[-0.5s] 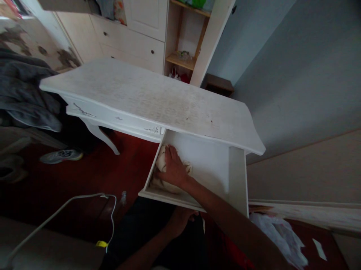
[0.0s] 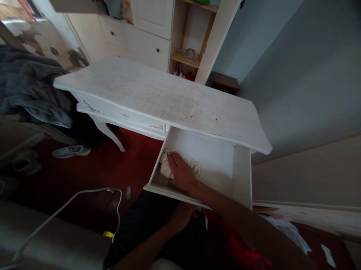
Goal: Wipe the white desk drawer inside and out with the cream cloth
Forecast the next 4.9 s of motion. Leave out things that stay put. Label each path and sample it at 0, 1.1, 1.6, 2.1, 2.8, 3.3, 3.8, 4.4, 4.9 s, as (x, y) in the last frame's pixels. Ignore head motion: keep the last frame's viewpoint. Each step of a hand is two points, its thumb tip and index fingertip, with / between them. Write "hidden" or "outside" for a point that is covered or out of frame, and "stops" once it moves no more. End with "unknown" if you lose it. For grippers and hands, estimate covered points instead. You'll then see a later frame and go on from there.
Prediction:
cream cloth: (173, 166) (235, 184) (201, 204) (163, 158) (238, 122) (226, 118) (232, 119) stops
white desk drawer: (202, 171) (195, 168) (196, 168) (200, 170) (198, 172) (198, 170) (199, 169) (203, 168) (207, 170)
left hand: (197, 205)/(200, 210) (197, 204)/(200, 208) (201, 203)/(204, 205) (199, 200)/(201, 206) (198, 203)/(200, 207) (197, 201)/(197, 205) (191, 201)/(196, 204) (196, 207)/(199, 204) (201, 203)/(206, 208)
right hand: (169, 180)/(167, 155) (233, 185)/(231, 161) (199, 221)/(205, 189) (162, 155)/(156, 142) (236, 124)/(256, 93) (225, 124)/(228, 107) (250, 113)/(240, 111) (253, 120)/(247, 125) (249, 122)/(246, 125)

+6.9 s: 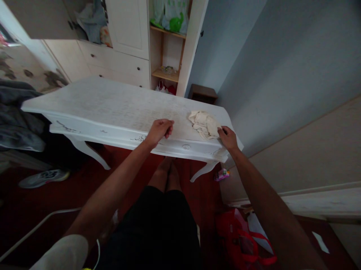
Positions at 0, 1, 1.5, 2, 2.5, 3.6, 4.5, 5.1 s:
cream cloth: (204, 124) (204, 124) (204, 124) (204, 124) (204, 124) (203, 135) (187, 153) (211, 152)
left hand: (173, 122)/(172, 130) (162, 109)/(162, 115) (162, 109)/(162, 115) (162, 109)/(162, 115) (162, 109)/(162, 115) (199, 139)/(199, 124) (194, 151)/(183, 149) (207, 146)/(209, 142)
right hand: (219, 128)/(217, 130) (245, 125)/(242, 134) (243, 125)/(240, 133) (243, 124)/(240, 133) (243, 124)/(240, 133) (243, 124)/(240, 133) (239, 124)/(238, 131) (236, 123)/(236, 130)

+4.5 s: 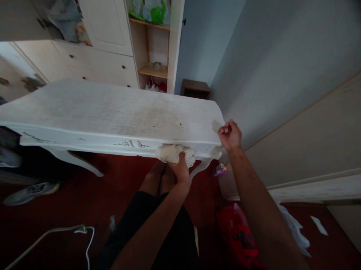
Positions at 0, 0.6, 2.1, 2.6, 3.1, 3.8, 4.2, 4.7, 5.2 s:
cream cloth: (176, 154) (201, 152) hidden (188, 159) (145, 98) (155, 107) stops
white desk drawer: (174, 149) (174, 149) (174, 149) (174, 149) (174, 149) (175, 149) (174, 151) (172, 164) (168, 186)
left hand: (183, 152)/(173, 151) (197, 145)/(199, 141) unknown
right hand: (230, 118)/(229, 126) (226, 118)/(226, 125) (225, 119)/(224, 127) (225, 119)/(224, 128) (225, 125)/(221, 133) (178, 145)/(170, 149) (174, 146)/(171, 151) (173, 175)/(167, 183) (168, 222)/(158, 230)

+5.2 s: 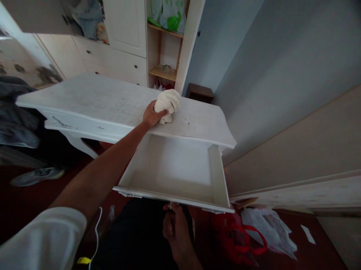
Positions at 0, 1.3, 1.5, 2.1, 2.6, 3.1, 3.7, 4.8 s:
cream cloth: (168, 104) (166, 107) (167, 117) (164, 153) (160, 156) (160, 152) (190, 153) (197, 184)
white desk drawer: (175, 174) (179, 172) (179, 174) (179, 175) (182, 176) (186, 177) (180, 174) (178, 169)
left hand: (167, 112)/(161, 103) (165, 116)/(159, 103) (164, 128)/(158, 113) (163, 161)/(173, 151) (165, 165)/(161, 150) (167, 145)/(161, 138) (196, 154)/(196, 147) (205, 195)/(208, 198)
right hand: (174, 203)/(165, 210) (179, 200)/(172, 207) (179, 201)/(171, 207) (175, 201)/(168, 208) (175, 201)/(168, 208) (175, 202)/(168, 207) (175, 201)/(168, 210) (175, 201)/(173, 215)

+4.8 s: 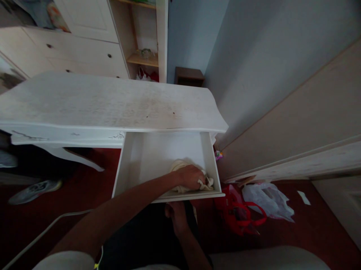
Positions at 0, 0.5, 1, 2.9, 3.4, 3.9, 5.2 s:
cream cloth: (191, 175) (171, 173) (147, 169) (199, 181) (194, 150) (188, 147) (192, 172)
white desk drawer: (168, 166) (171, 168) (173, 171) hidden (166, 168) stops

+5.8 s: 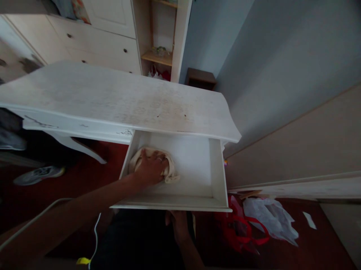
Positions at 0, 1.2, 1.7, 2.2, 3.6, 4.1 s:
cream cloth: (153, 165) (143, 186) (153, 151) (161, 149) (200, 169) (186, 190)
white desk drawer: (174, 172) (183, 177) (181, 177) (178, 175) (169, 168) (169, 168)
left hand: (163, 174)/(168, 163) (141, 194)/(151, 186) (159, 146)/(163, 145) (162, 146)/(161, 139) (212, 180)/(210, 173) (184, 198)/(188, 196)
right hand: (171, 206)/(168, 222) (172, 206)/(169, 226) (172, 206)/(169, 223) (172, 206)/(166, 219) (171, 205)/(168, 218) (171, 205)/(166, 215)

